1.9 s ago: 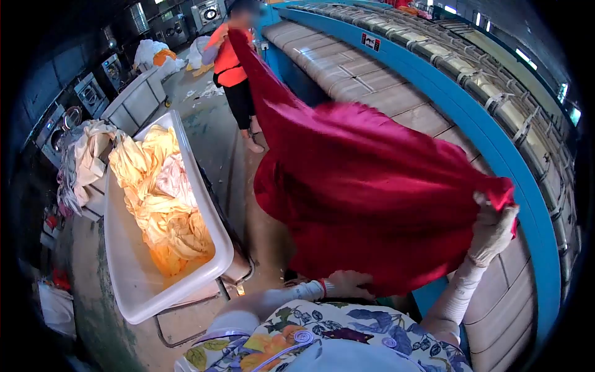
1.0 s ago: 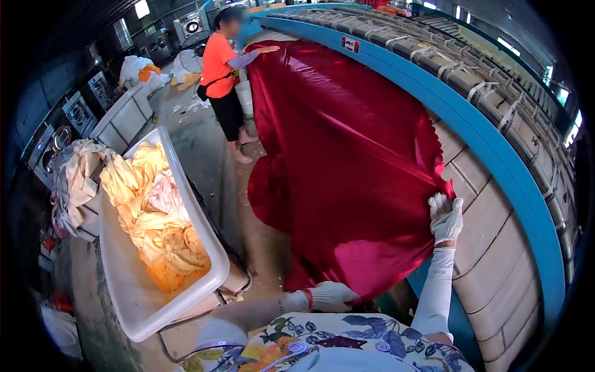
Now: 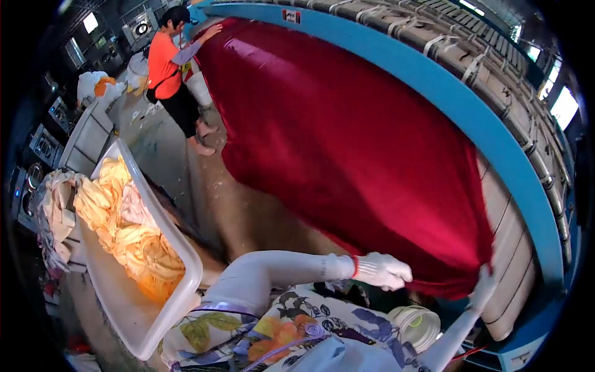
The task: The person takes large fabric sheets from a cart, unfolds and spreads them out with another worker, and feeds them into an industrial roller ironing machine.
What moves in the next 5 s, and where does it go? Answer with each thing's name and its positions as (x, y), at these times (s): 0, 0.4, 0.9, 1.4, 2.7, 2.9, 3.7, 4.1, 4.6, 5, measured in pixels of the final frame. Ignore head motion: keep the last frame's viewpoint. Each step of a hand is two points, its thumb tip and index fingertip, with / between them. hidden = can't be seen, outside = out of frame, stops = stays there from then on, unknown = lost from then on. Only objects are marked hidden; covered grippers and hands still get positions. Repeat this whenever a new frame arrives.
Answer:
dark red satin tablecloth: (349, 149) (349, 161) (378, 165) (188, 103) (188, 103) (188, 103) (188, 103) hidden hidden hidden
pale yellow scalloped tablecloth: (112, 214) (112, 214) (112, 214) (112, 214) (112, 214) (112, 214) (141, 164) (163, 181) (150, 150) (165, 125)
left hand: (400, 283)/(408, 278) (238, 235)/(229, 231) (200, 244)/(183, 234) (201, 241)/(190, 235) (195, 239)/(187, 238) (192, 237)/(181, 230) (130, 187)/(111, 181) (159, 204)/(156, 201) (90, 149)/(91, 139) (82, 110)/(81, 105)
right hand: (485, 265)/(487, 264) (449, 211)/(454, 196) (441, 268)/(437, 269) (507, 244)/(515, 240) (262, 235)/(258, 232) (237, 243)/(234, 241) (212, 216)/(210, 208) (223, 226)/(228, 200) (200, 182)/(211, 163) (239, 206)/(245, 195)

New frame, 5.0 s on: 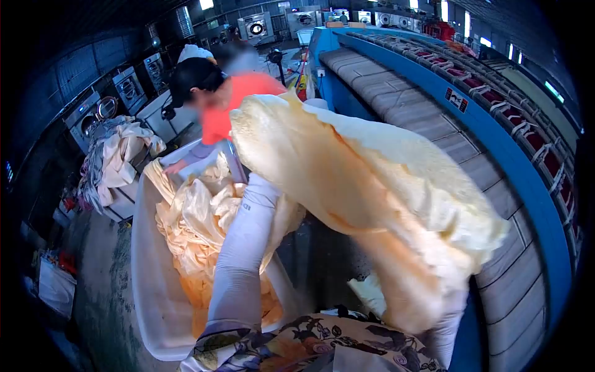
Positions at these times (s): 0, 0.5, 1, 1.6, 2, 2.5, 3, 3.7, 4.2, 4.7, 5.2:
pale yellow scalloped tablecloth: (349, 177) (272, 184) (284, 202) (309, 223) (326, 232) (391, 216) (381, 234) (351, 246) (353, 310) (402, 278) (373, 269)
left hand: (270, 103)/(264, 92) (253, 108)/(251, 98) (259, 101)/(259, 93) (258, 120)/(257, 115) (268, 132)/(266, 130) (412, 282)/(419, 303) (430, 309)/(438, 301) (385, 341)/(379, 321) (327, 337)/(321, 320) outside (374, 334)/(372, 324)
right hand: (395, 292)/(396, 280) (362, 314)/(358, 315) (370, 315)/(366, 310) (432, 323)/(427, 300) (453, 313)/(450, 309) (443, 332)/(447, 320) (426, 328)/(430, 322) (376, 336)/(377, 332) (486, 371)/(498, 350) (466, 371)/(479, 358) (463, 359)/(468, 357)

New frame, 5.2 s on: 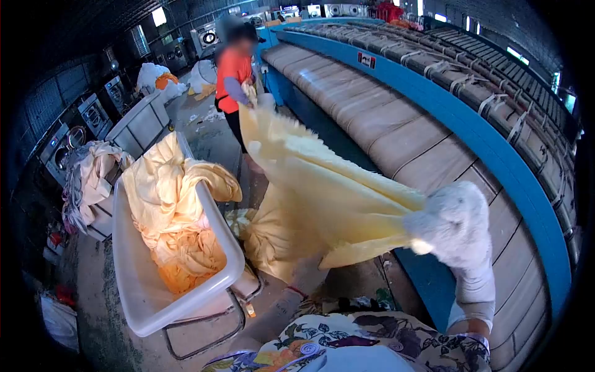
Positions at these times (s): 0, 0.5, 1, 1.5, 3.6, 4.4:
pale yellow scalloped tablecloth: (311, 195) (394, 154) (388, 171) (417, 168) (443, 209) (278, 150)
left hand: (329, 265)/(325, 253) (343, 295)/(345, 282) (324, 310)/(331, 306) (393, 297)/(396, 289) (418, 321)/(451, 304) (256, 337)/(267, 322)
right hand: (421, 235)/(420, 221) (540, 192)/(538, 188) (484, 238)/(484, 235) (502, 251)/(502, 240) (490, 272)/(502, 253) (330, 271)/(324, 263)

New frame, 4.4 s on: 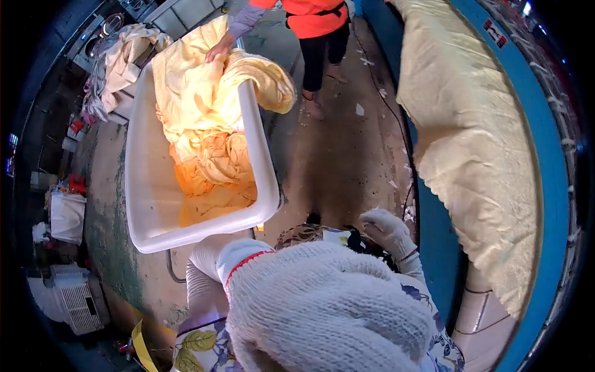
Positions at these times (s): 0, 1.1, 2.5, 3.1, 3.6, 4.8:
pale yellow scalloped tablecloth: (218, 84) (285, 76) (394, 215) (452, 246) (408, 225) (414, 259)
left hand: (374, 360)/(422, 366) (245, 86)/(231, 63) (438, 314)/(442, 310) (434, 306)/(444, 298) (378, 312)/(393, 303) (384, 350)/(392, 342)
right hand: (369, 228)/(367, 218) (349, 217)/(351, 213) (426, 284)/(431, 274) (476, 323)/(491, 317) (395, 331)/(401, 325) (458, 283)/(466, 268)

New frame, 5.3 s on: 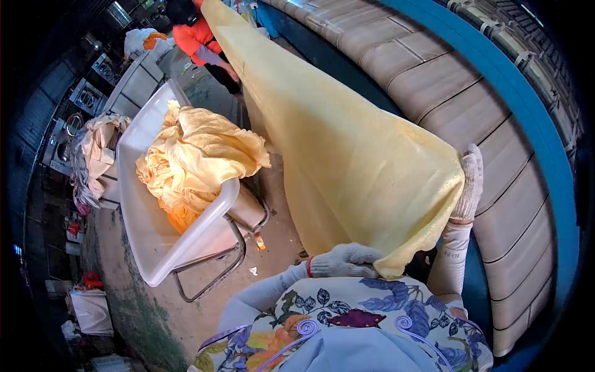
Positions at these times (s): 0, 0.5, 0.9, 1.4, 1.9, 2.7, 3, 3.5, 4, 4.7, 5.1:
pale yellow scalloped tablecloth: (344, 153) (289, 128) (289, 129) (279, 130) (288, 127) (271, 139) (248, 126) (292, 109) (353, 67) (386, 115) (405, 136)
left hand: (371, 278)/(384, 261) (382, 249)/(382, 248) (376, 250)/(390, 237) (323, 162)/(335, 168) (252, 147)/(265, 134) (251, 164)/(262, 155) (200, 165)/(213, 150) (299, 66)/(297, 50) (458, 142)/(461, 116) (322, 207)/(324, 204) (322, 218)/(323, 215)
right hand: (469, 163)/(469, 149) (369, 250)/(364, 212) (404, 185)/(408, 174) (365, 214)/(374, 204) (371, 196)/(375, 190) (365, 215)/(367, 207) (347, 229)/(344, 216) (362, 235)/(362, 226) (415, 236)/(425, 224) (509, 185)/(513, 176) (427, 236)/(435, 230)

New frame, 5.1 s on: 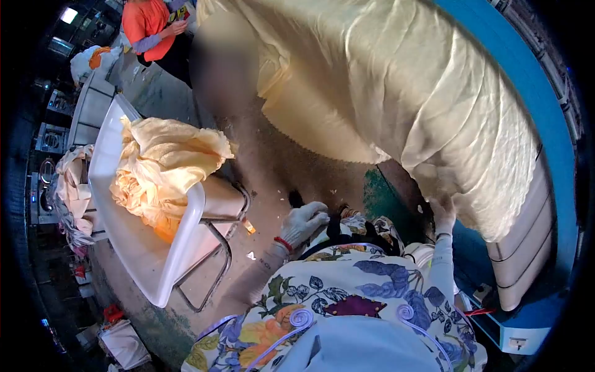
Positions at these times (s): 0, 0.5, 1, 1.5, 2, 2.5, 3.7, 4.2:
pale yellow scalloped tablecloth: (400, 98) (392, 94) (348, 52) (200, 21) (200, 21) (200, 21) hidden hidden
pale yellow scalloped tablecloth: (172, 156) (172, 156) (172, 156) (154, 153) (133, 148) (179, 86) (265, 122) (240, 124)
left hand: (325, 216)/(324, 210) (336, 211)/(335, 203) (242, 175)/(229, 159) (174, 134)/(166, 125) (159, 119)/(157, 119) (149, 129)/(140, 109) (302, 156)/(306, 143) (193, 153)/(208, 143)
right hand: (435, 201)/(442, 192) (473, 229)/(473, 223) (498, 151)/(504, 142) (249, 149)/(243, 142) (240, 122)/(240, 92) (270, 29)/(279, 12) (305, 149)/(315, 64) (313, 198)/(311, 190)

